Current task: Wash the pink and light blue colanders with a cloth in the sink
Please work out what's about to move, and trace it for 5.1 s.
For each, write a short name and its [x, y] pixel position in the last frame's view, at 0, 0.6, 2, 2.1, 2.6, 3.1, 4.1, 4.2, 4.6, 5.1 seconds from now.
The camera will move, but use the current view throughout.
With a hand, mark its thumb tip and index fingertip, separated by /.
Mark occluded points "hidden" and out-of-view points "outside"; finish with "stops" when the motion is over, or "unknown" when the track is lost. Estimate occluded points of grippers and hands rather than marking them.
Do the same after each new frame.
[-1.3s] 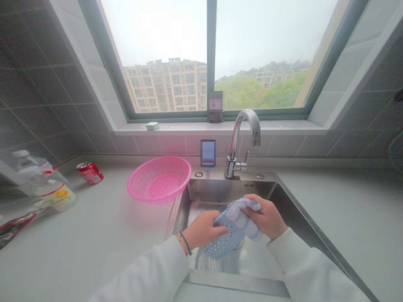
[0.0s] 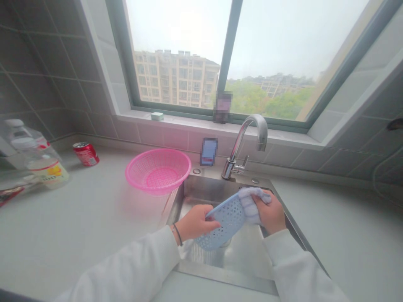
light blue colander: [222, 221] [223, 220] [216, 220] [214, 224] [214, 227] [220, 226] [221, 207] [217, 202] [219, 201] [221, 200]
striped white and blue cloth: [253, 204] [250, 205] [239, 213] [232, 221] [232, 219] [247, 208] [262, 210] [257, 211] [259, 210] [260, 207]
left hand: [218, 225]/[211, 223] [216, 224]/[211, 222] [216, 220]/[209, 220] [215, 223]/[210, 221] [216, 225]/[210, 223] [216, 225]/[209, 222] [201, 195]/[204, 195] [195, 189]/[201, 187] unknown
right hand: [253, 193]/[254, 192] [251, 196]/[251, 195] [241, 205]/[241, 204] [235, 210]/[235, 208] [235, 208]/[234, 206] [245, 197]/[245, 196] [251, 195]/[251, 197] [248, 196]/[248, 198] [246, 195]/[243, 201] [260, 194]/[257, 195]

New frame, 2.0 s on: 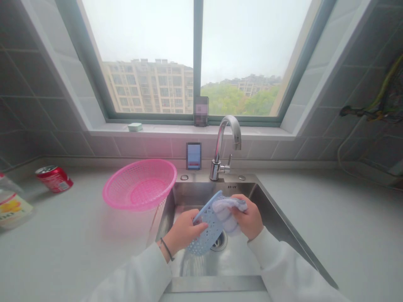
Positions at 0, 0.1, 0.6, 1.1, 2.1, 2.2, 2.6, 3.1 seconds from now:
light blue colander: [207, 225] [206, 229] [206, 232] [211, 230] [209, 210] [204, 206] [206, 205] [208, 204]
striped white and blue cloth: [228, 213] [221, 223] [222, 220] [235, 206] [250, 205] [246, 207] [247, 205] [248, 202]
left hand: [206, 225]/[200, 226] [207, 227]/[201, 227] [207, 230]/[201, 229] [207, 230]/[201, 228] [186, 202]/[192, 201] [179, 197]/[188, 193] unknown
right hand: [228, 205]/[229, 203] [223, 211]/[223, 209] [223, 208]/[222, 207] [231, 196]/[232, 194] [238, 192]/[239, 194] [236, 194]/[236, 196] [234, 193]/[232, 199] [246, 190]/[244, 191]

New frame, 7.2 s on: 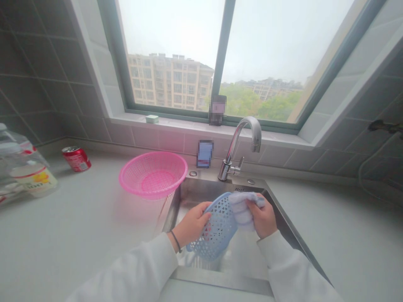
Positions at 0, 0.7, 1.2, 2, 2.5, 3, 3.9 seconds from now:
light blue colander: [215, 228] [215, 218] [217, 214] [219, 216] [219, 219] [218, 218] [217, 209]
striped white and blue cloth: [244, 209] [229, 225] [227, 222] [252, 204] [249, 207] [232, 223] [234, 221]
left hand: [210, 215]/[216, 207] [208, 203]/[210, 199] [201, 197]/[202, 197] [203, 197]/[203, 197] [203, 198]/[206, 196] [209, 203]/[211, 199] [197, 194]/[200, 192]
right hand: [245, 198]/[245, 200] [232, 220]/[231, 213] [230, 223]/[227, 216] [253, 194]/[254, 193] [251, 198]/[251, 195] [236, 217]/[233, 211] [238, 221]/[235, 214]

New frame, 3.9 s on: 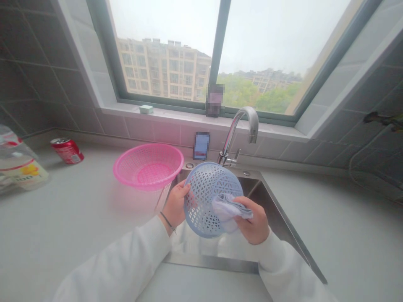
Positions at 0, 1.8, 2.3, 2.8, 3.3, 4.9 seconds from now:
light blue colander: [213, 200] [245, 227] [229, 202] [200, 178] [155, 154] [136, 156]
pink colander: [149, 167] [149, 167] [149, 167] [149, 167] [149, 167] [213, 191]
striped white and blue cloth: [229, 211] hidden hidden [250, 194] [224, 202] [259, 231]
left hand: [194, 186]/[197, 183] [206, 269]/[207, 236] [195, 205]/[185, 184] [156, 190]/[155, 174] [122, 175]/[125, 161] [102, 180]/[103, 173]

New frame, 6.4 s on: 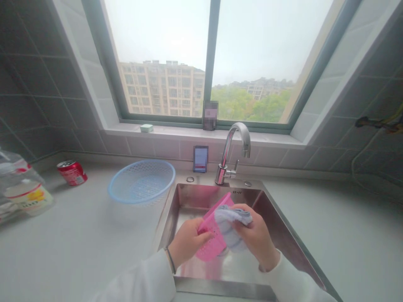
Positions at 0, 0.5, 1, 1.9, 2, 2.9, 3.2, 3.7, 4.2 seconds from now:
striped white and blue cloth: [232, 226] [225, 230] [222, 239] [242, 217] [233, 227] [246, 216] [236, 225] [243, 219] [237, 221]
right hand: [229, 216]/[229, 212] [226, 220]/[224, 220] [221, 229]/[220, 229] [240, 206]/[239, 208] [231, 217]/[229, 218] [243, 205]/[242, 207] [235, 215]/[234, 216] [241, 210]/[240, 211] [234, 213]/[234, 213]

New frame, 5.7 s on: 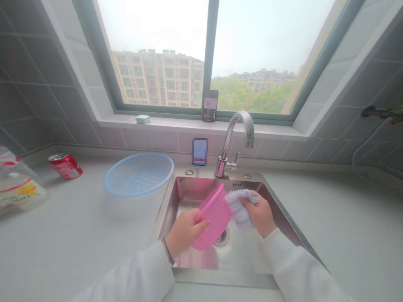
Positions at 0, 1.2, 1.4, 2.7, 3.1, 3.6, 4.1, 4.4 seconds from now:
pink colander: [212, 218] [222, 228] [213, 228] [220, 232] [212, 227] [211, 227] [216, 224] [212, 224]
striped white and blue cloth: [241, 206] [252, 205] [221, 237] [251, 207] [230, 224] [231, 220] [243, 205] [228, 226]
left hand: [207, 222]/[201, 227] [213, 232]/[202, 235] [214, 231]/[206, 236] [213, 234]/[202, 236] [211, 229]/[202, 235] [214, 228]/[204, 233] [214, 225]/[203, 234] [200, 216]/[204, 235]
right hand: [241, 197]/[240, 197] [248, 196]/[247, 195] [223, 228]/[220, 223] [250, 194]/[249, 194] [231, 217]/[229, 214] [229, 216]/[228, 212] [241, 201]/[241, 198] [228, 219]/[225, 214]

